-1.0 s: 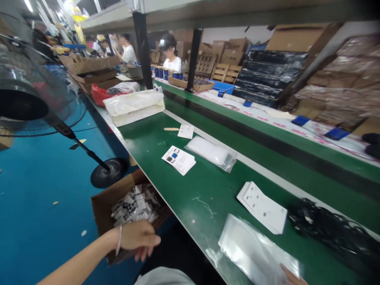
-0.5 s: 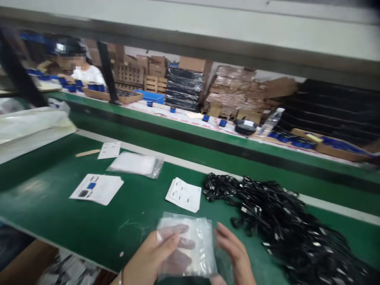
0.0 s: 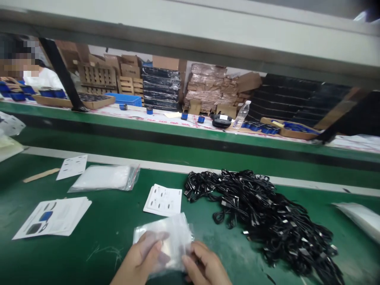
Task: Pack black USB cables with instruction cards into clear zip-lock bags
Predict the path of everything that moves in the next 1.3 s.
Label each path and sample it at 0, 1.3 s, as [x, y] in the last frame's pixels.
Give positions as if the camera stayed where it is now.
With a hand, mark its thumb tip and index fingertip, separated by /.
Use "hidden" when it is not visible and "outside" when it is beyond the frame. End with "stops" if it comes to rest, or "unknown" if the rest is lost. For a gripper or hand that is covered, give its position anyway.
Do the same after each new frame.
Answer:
left hand: [166, 240]/[169, 236] [139, 225]/[144, 221]
right hand: [180, 257]/[184, 267] [182, 236]/[177, 223]

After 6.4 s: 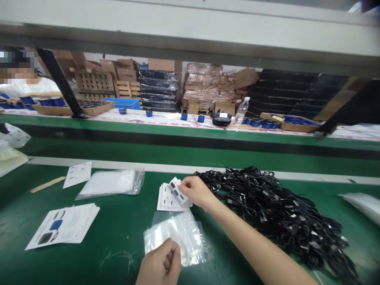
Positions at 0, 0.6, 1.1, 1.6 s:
folded instruction card: [178, 192] [172, 278] [173, 266] [191, 274]
right hand: [178, 188]/[181, 194] [181, 267]/[177, 259] [174, 280]/[178, 260] [189, 271]/[185, 283]

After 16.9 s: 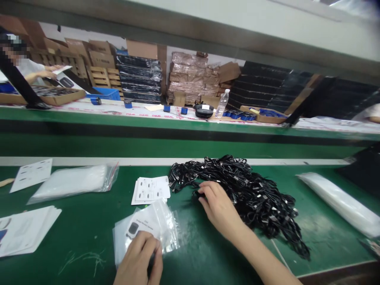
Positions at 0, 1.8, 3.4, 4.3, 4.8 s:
single clear zip-lock bag: [141, 234] [150, 252] [149, 260] [151, 258] [148, 261]
folded instruction card: [140, 232] [144, 251] [138, 259] [142, 256] [141, 262]
coiled black USB cable: [199, 194] [152, 248] [145, 259] [151, 259] [150, 262]
right hand: [202, 198]/[198, 198] [168, 256]/[164, 251] [170, 256]/[165, 263] [174, 257]/[170, 265] [176, 254]/[173, 263]

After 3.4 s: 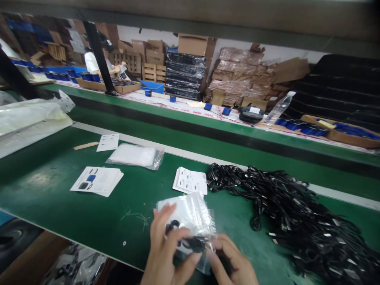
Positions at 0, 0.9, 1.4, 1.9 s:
left hand: [188, 243]/[188, 236] [191, 235]/[183, 220] [176, 233]/[178, 217] [173, 222]/[182, 220]
right hand: [209, 247]/[204, 252] [213, 250]/[208, 255] [216, 249]/[212, 256] [215, 247]/[211, 258]

